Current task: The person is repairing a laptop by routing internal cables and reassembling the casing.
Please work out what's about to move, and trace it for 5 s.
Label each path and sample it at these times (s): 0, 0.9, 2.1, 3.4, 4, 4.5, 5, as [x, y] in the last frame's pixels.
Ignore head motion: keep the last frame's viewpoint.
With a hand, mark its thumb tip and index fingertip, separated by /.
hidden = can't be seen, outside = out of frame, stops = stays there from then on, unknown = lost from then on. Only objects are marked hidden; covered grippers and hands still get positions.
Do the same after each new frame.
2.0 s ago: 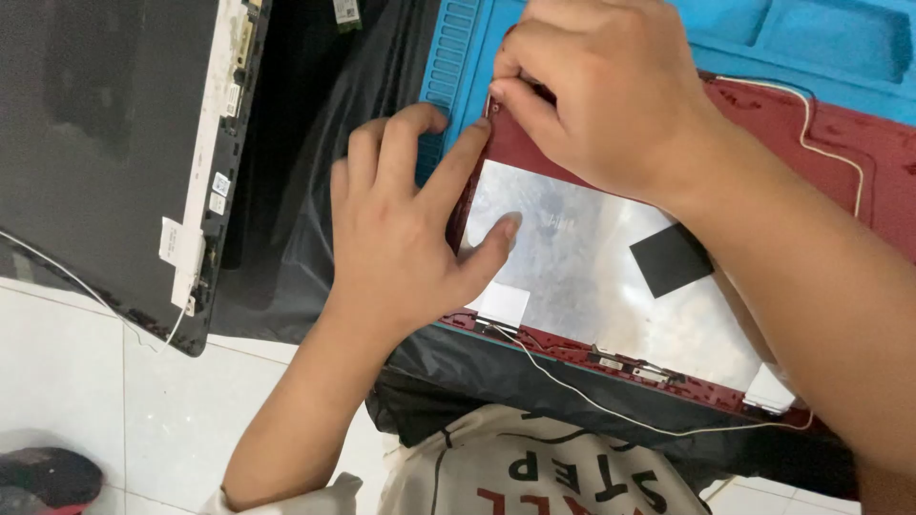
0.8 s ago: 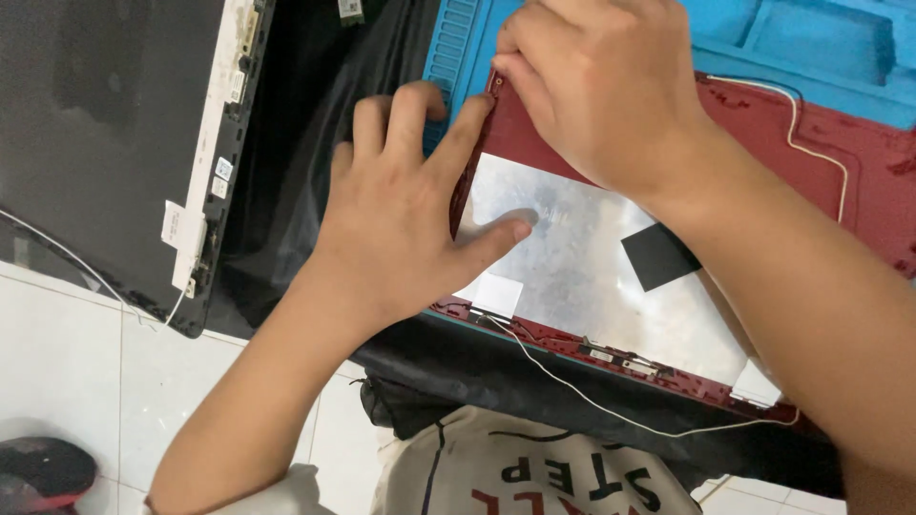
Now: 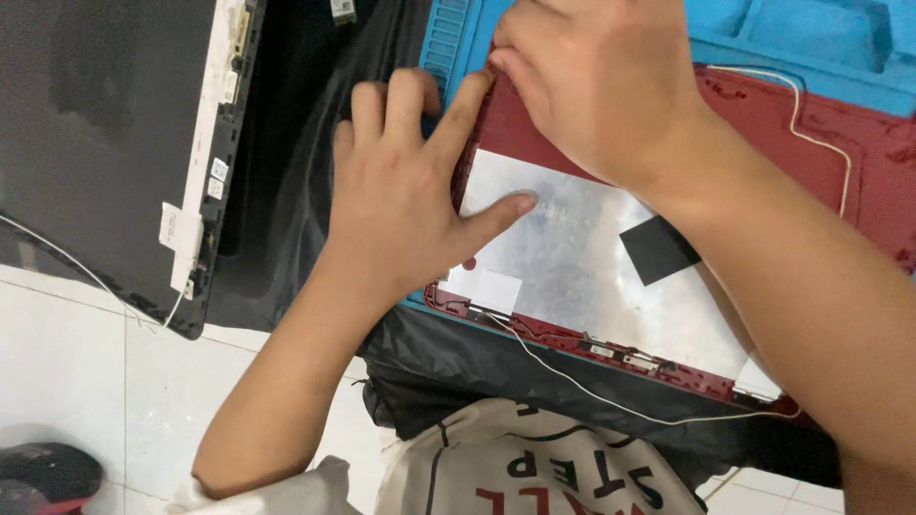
thin laptop cable with black connector: [492, 63] [494, 63] [526, 48] [511, 66] [515, 75] [512, 78] [514, 83]
left hand: [527, 204]/[486, 74] [526, 200]/[486, 77] [525, 198]/[486, 76] [508, 193]/[483, 62] [516, 187]/[495, 64] stops
right hand: [521, 65]/[522, 53] [521, 65]/[539, 53] [515, 59]/[525, 58] [555, 71]/[547, 59] [547, 70]/[542, 75] [539, 77]/[534, 80] [553, 89]/[553, 89]

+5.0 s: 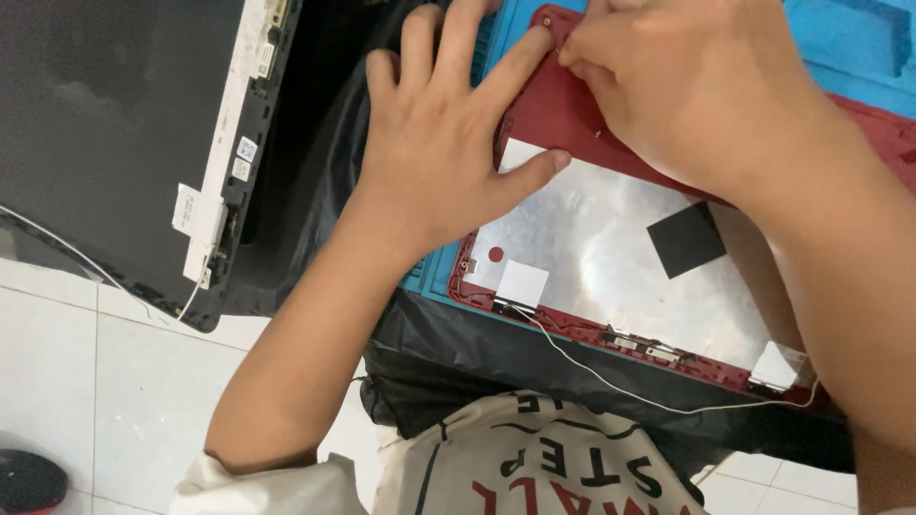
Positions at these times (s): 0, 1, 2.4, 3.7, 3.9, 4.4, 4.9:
thin laptop cable with black connector: [560, 53] [580, 47] [589, 53] [593, 63] [604, 57] [614, 48] [630, 10]
left hand: [552, 157]/[544, 29] [555, 152]/[564, 36] [568, 168]/[565, 43] [543, 126]/[563, 58] [537, 135]/[570, 58] [553, 154]/[577, 47] [554, 152]/[582, 50]
right hand: [597, 63]/[597, 63] [613, 70]/[610, 51] [634, 70]/[623, 58] [613, 88]/[609, 75] [626, 69]/[610, 60] [623, 66]/[616, 46] [644, 38]/[652, 10]

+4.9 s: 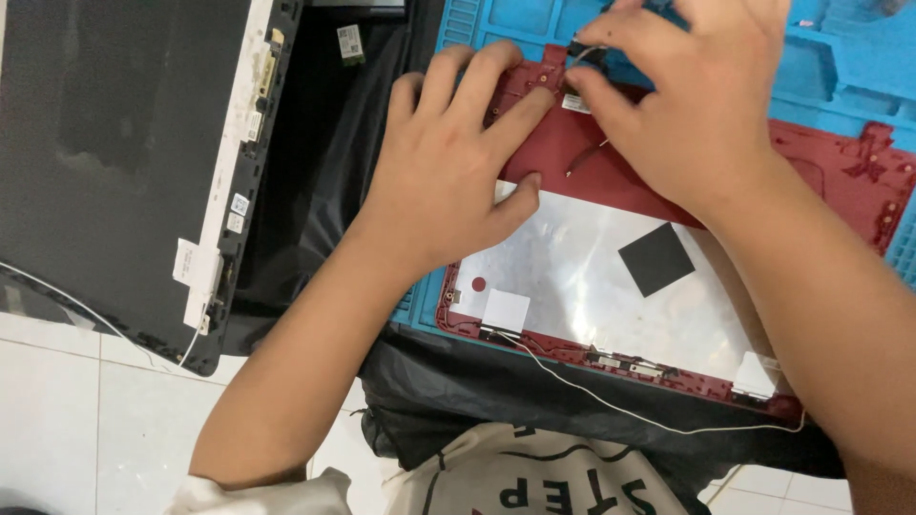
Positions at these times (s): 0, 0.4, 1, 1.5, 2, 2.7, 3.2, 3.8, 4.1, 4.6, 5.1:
thin laptop cable with black connector: [581, 57] [574, 52] [574, 83] [579, 76] [577, 59] [567, 70] [583, 72] [574, 89] [578, 93] [575, 91] [584, 85]
left hand: [528, 185]/[542, 94] [535, 185]/[538, 90] [544, 188]/[543, 95] [560, 192]/[543, 95] [564, 193]/[546, 99] [560, 193]/[544, 94] [521, 203]/[544, 93] [505, 189]/[547, 89] [504, 187]/[539, 90] [510, 188]/[543, 96] [524, 187]/[545, 85]
right hand: [599, 80]/[600, 56] [617, 75]/[626, 54] [589, 116]/[598, 108] [601, 63]/[611, 27] [608, 32]/[601, 20] [623, 75]/[583, 43] [610, 86]/[603, 47] [605, 117]/[606, 95] [582, 121]/[580, 75] [629, 79]/[600, 68] [611, 103]/[599, 76]

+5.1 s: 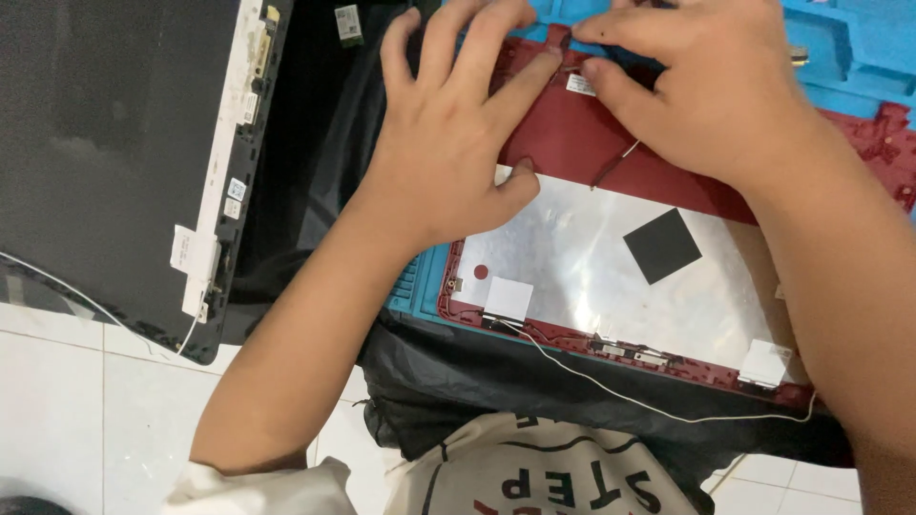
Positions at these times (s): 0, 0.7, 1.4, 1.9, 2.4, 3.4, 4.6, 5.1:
thin laptop cable with black connector: [587, 57] [602, 53] [582, 64] [581, 65] [592, 60] [601, 62] [608, 80] [618, 89]
left hand: [525, 168]/[546, 58] [533, 170]/[566, 52] [529, 164]/[558, 59] [537, 161]/[561, 61] [531, 162]/[581, 48] [557, 175]/[592, 40] [557, 191]/[581, 93] [558, 179]/[577, 83]
right hand: [615, 77]/[602, 48] [624, 83]/[663, 23] [619, 71]/[615, 53] [622, 65]/[615, 60] [619, 77]/[622, 73] [631, 89]/[633, 68] [669, 83]/[657, 67] [677, 85]/[662, 80]

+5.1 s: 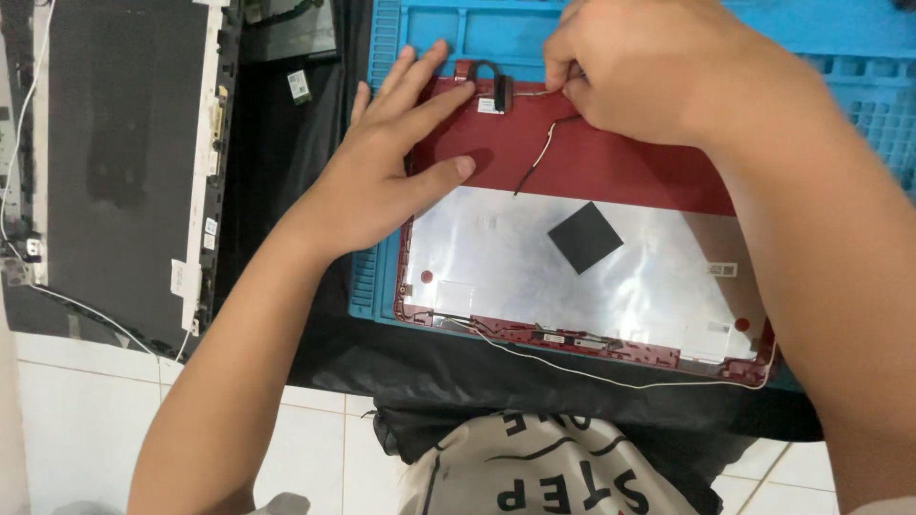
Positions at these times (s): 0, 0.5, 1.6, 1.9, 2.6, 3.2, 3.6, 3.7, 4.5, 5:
thin laptop cable with black connector: [515, 92] [513, 89] [503, 82] [491, 83] [502, 80] [503, 80] [504, 76] [510, 75] [521, 80] [520, 78]
left hand: [471, 177]/[475, 93] [477, 139]/[480, 122] [454, 126]/[468, 98] [464, 124]/[469, 91] [464, 126]/[469, 93] [472, 129]/[477, 87] [468, 129]/[488, 82] [466, 132]/[489, 87] [462, 129]/[496, 89] [468, 127]/[492, 63]
right hand: [572, 78]/[562, 76] [565, 91]/[559, 78] [528, 94]/[529, 77] [511, 94]/[510, 87] [534, 74]/[532, 66] [534, 72]/[547, 74] [538, 80]/[534, 74] [546, 82]/[536, 75] [566, 81]/[571, 75] [566, 82]/[568, 75]

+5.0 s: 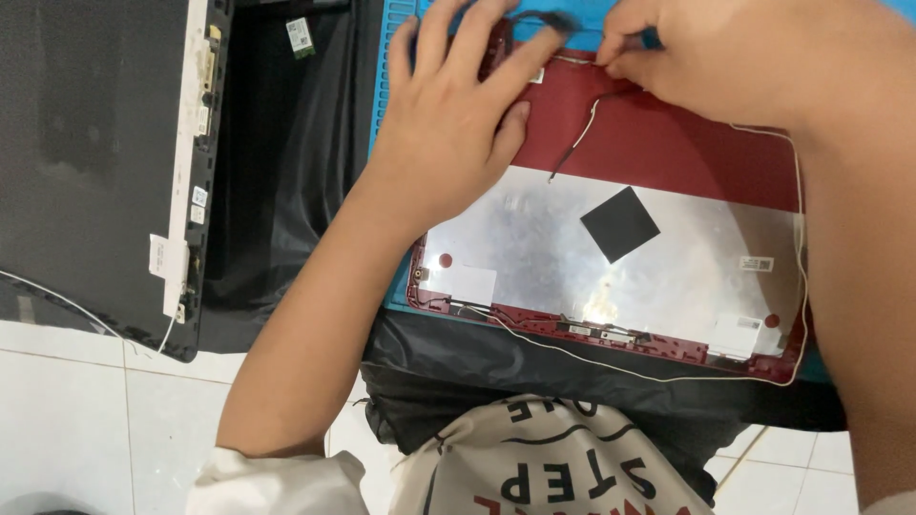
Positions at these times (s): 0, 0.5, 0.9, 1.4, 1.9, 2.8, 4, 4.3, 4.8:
thin laptop cable with black connector: [574, 54] [573, 54] [571, 57] [577, 59] [591, 68] [594, 69] [630, 68] [633, 74] [632, 65]
left hand: [512, 105]/[553, 35] [513, 109]/[543, 54] [503, 109]/[548, 33] [522, 129]/[549, 65] [546, 160]/[573, 82] [572, 203]/[582, 102] [572, 119]/[604, 79] [573, 120]/[609, 81] [587, 135]/[606, 72]
right hand: [621, 63]/[621, 55] [625, 66]/[613, 54] [621, 82]/[611, 71] [646, 79]/[632, 73] [644, 66]/[642, 58] [654, 68]/[641, 59] [672, 55]/[650, 61] [676, 57]/[654, 63] [676, 65]/[657, 62]

